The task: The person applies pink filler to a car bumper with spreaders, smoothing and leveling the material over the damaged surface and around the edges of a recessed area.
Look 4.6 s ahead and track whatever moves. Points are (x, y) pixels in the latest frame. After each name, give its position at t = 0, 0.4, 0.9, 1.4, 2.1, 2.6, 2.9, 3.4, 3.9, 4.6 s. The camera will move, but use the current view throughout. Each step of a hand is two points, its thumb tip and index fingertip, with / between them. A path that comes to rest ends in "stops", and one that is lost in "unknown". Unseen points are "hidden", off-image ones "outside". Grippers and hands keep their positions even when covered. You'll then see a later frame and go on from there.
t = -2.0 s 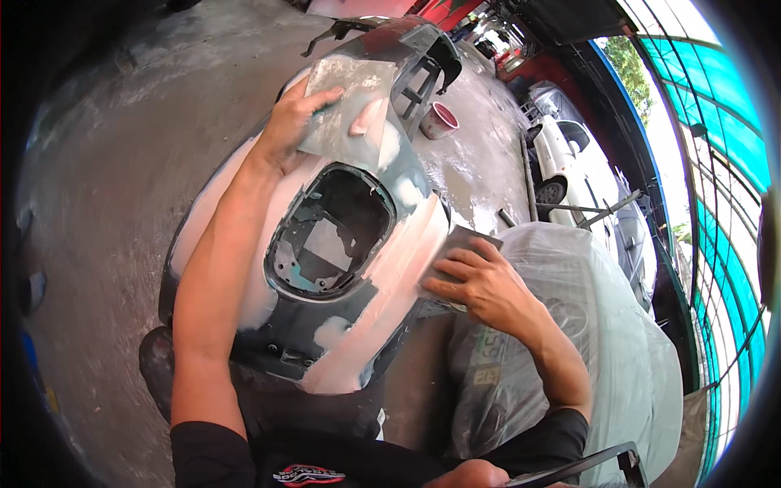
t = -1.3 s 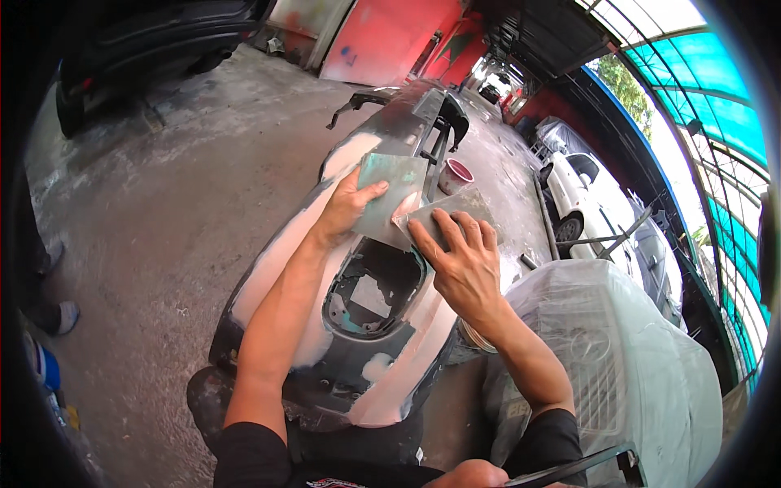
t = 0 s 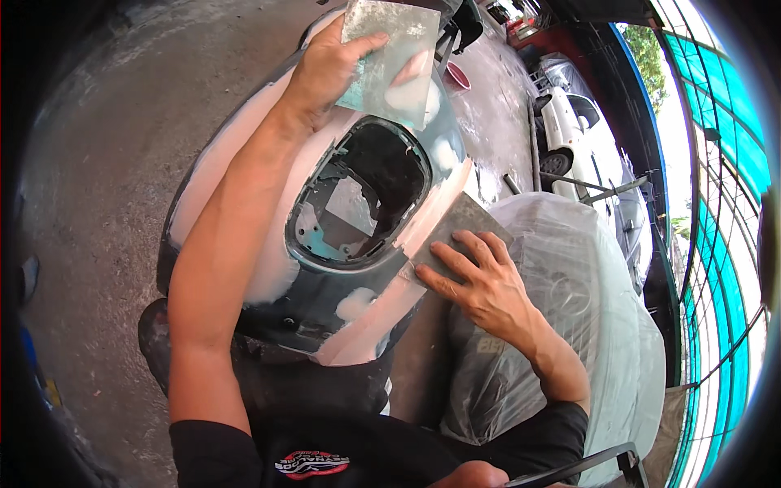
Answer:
dark metal spreader: (461, 242) (495, 248) (470, 225) (494, 250) (447, 256) (463, 272) (438, 276) (438, 274) (466, 251) (464, 248)
right hand: (461, 286)/(424, 265) (498, 290)/(466, 269) (476, 259)/(435, 245) (501, 283)/(457, 268) (441, 306)/(406, 286) (455, 324)/(421, 300) (433, 322)/(399, 300) (434, 323)/(401, 301) (472, 293)/(428, 274) (472, 291)/(427, 276)

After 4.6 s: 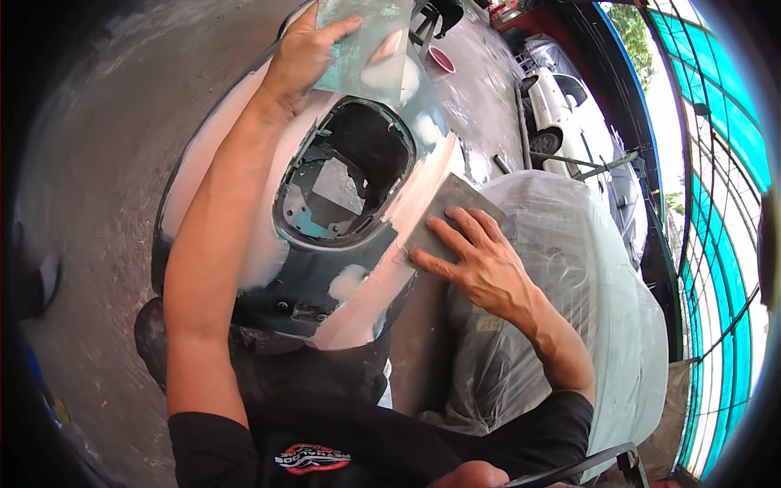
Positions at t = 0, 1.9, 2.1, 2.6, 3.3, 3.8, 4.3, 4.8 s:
dark metal spreader: (453, 221) (445, 252) (425, 247) (435, 255) (470, 204) (458, 186) (465, 193) (479, 197)
left hand: (361, 17)/outside (354, 19)/(360, 2) (353, 16)/outside (361, 19)/(377, 3) (356, 17)/(364, 3) (361, 20)/(370, 5) (350, 19)/(355, 6) (344, 21)/(347, 3)
right hand: (465, 264)/(418, 252) (438, 294)/(406, 279) (419, 293)/(385, 277) (427, 302)/(396, 286) (475, 238)/(435, 225) (467, 217)/(426, 207) (472, 229)/(437, 214) (474, 227)/(445, 216)

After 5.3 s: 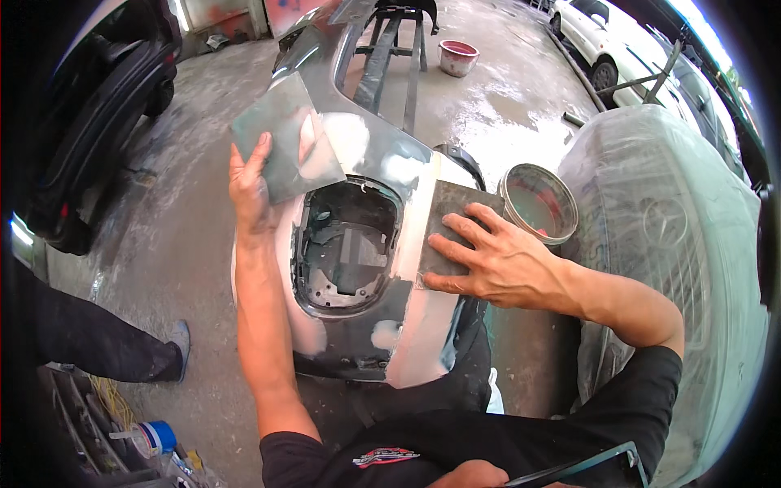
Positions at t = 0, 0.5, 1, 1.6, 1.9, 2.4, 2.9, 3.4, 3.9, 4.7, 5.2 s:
light metal spreader with green stains: (288, 139) (285, 141) (271, 144) (302, 145) (304, 210) (316, 316) (333, 395) (328, 390) (318, 394) (298, 390) (306, 396)
dark metal spreader: (461, 237) (513, 243) (567, 247) (560, 390) (499, 461) (484, 426) (445, 428) (434, 448) (415, 448) (423, 461) (436, 452)
left hand: (265, 131)/(265, 110) (263, 135)/(259, 108) (252, 133)/(249, 108) (280, 116)/(276, 102) (298, 114)/(291, 92) (267, 195)/(215, 163) (327, 385)/(338, 364) (318, 378)/(330, 360) (308, 382)/(321, 365) (288, 385)/(295, 366) (296, 388)/(306, 370)
right hand: (466, 276)/(432, 273) (520, 281)/(487, 273) (568, 270)/(574, 239) (552, 396)/(593, 384) (489, 464)/(535, 458) (486, 443)/(502, 416) (458, 442)/(456, 412) (475, 486)/(455, 431) (449, 480)/(436, 423) outside/(445, 445) (471, 484)/(458, 440)

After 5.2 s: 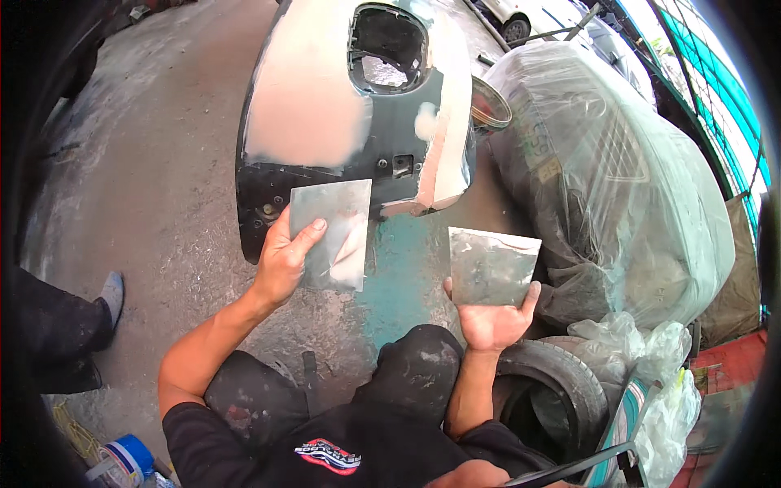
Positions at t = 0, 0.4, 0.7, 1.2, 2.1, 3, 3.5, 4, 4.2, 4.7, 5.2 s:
light metal spreader with green stains: (331, 234) (337, 242) (340, 239) (327, 211) (244, 189) (258, 207) (259, 207) (259, 208) (256, 207) (250, 213) (242, 214)
dark metal spreader: (492, 267) (491, 275) (488, 270) (400, 242) (464, 212) (460, 201) (456, 211) (471, 215) (468, 218) (463, 194) (472, 198)
left hand: (320, 219)/(327, 199) (328, 226)/(333, 207) (329, 219)/(335, 201) (319, 222)/(317, 186) (219, 182)/(224, 174) (234, 197)/(243, 192) (233, 197)/(242, 191) (234, 198)/(245, 190) (230, 200)/(239, 191) (223, 206)/(230, 199) (219, 208)/(225, 200)
right hand: (545, 283)/(509, 238) (545, 293)/(508, 244) (537, 280)/(499, 235) (379, 285)/(371, 249) (447, 239)/(439, 227) (449, 230)/(440, 217) (443, 238)/(433, 226) (456, 240)/(446, 228) (455, 241)/(443, 229) (449, 218)/(438, 209) (456, 225)/(449, 214)

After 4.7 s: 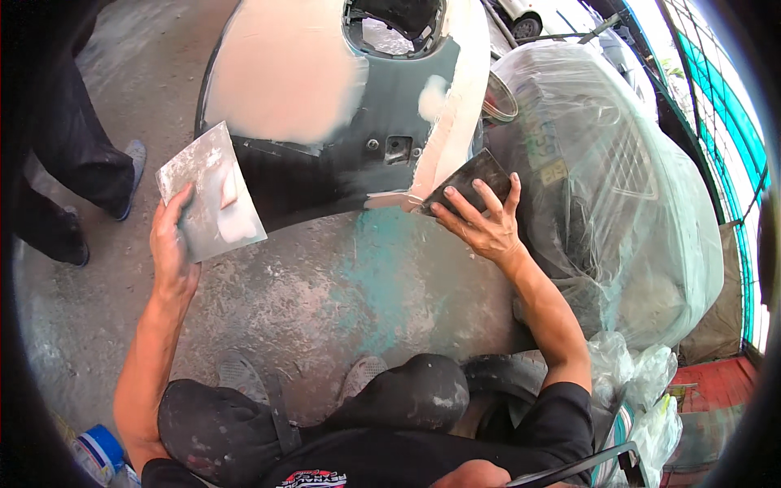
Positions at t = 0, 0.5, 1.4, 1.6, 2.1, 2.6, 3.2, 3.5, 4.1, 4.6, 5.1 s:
light metal spreader with green stains: (212, 193) (204, 193) (196, 194) (197, 191) (183, 191) (266, 236) (258, 229) (254, 228) (258, 227) (211, 192) (210, 190)
dark metal spreader: (466, 189) (475, 195) (502, 200) (531, 207) (487, 249) (441, 219) (466, 216) (447, 198) (469, 213) (443, 208) (450, 217)
left hand: (181, 183)/(191, 174) (176, 185)/(186, 175) (167, 188)/(178, 173) (169, 182)/(181, 167) (145, 177)/(172, 157) (254, 236)/(265, 207) (243, 230)/(254, 200) (240, 225)/(247, 198) (240, 223)/(244, 201) (188, 187)/(200, 171) (188, 185)/(201, 168)
right hand: (447, 215)/(436, 204) (453, 223)/(448, 211) (467, 219)/(474, 203) (507, 208)/(531, 194) (513, 263)/(497, 234) (431, 248)/(452, 217) (449, 244)/(475, 214) (439, 221)/(464, 189) (459, 245)/(478, 211) (442, 236)/(453, 200) (434, 239)/(448, 205)

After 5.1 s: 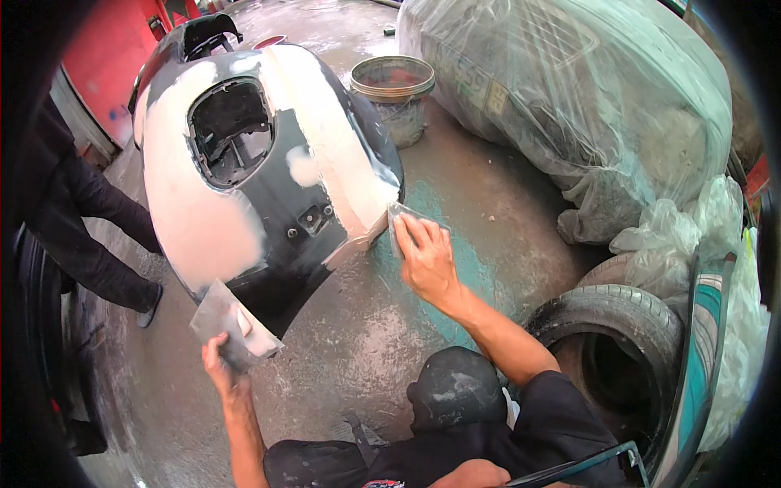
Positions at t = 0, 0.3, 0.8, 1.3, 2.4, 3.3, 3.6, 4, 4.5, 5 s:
light metal spreader with green stains: (236, 325) (236, 325) (235, 325) (237, 325) (233, 326) (203, 330) (293, 307) (253, 315) (248, 316) (284, 311)
dark metal spreader: (409, 224) (417, 212) (388, 223) (401, 229) (384, 235) (429, 229) (360, 320) (414, 206) (382, 233) (353, 311)
left hand: (218, 332)/(221, 315) (219, 333)/(221, 315) (219, 332)/(222, 316) (221, 331)/(221, 315) (219, 333)/(219, 315) (199, 340)/(196, 326) (282, 312)/(281, 287) (231, 319)/(231, 295) (231, 318)/(225, 294) (262, 313)/(261, 287)
right hand: (410, 249)/(397, 218) (429, 242)/(418, 206) (404, 244)/(389, 213) (407, 253)/(395, 221) (398, 257)/(384, 219) (437, 250)/(422, 215) (378, 361)/(351, 353) (429, 238)/(419, 195) (391, 258)/(385, 221) (377, 333)/(344, 319)

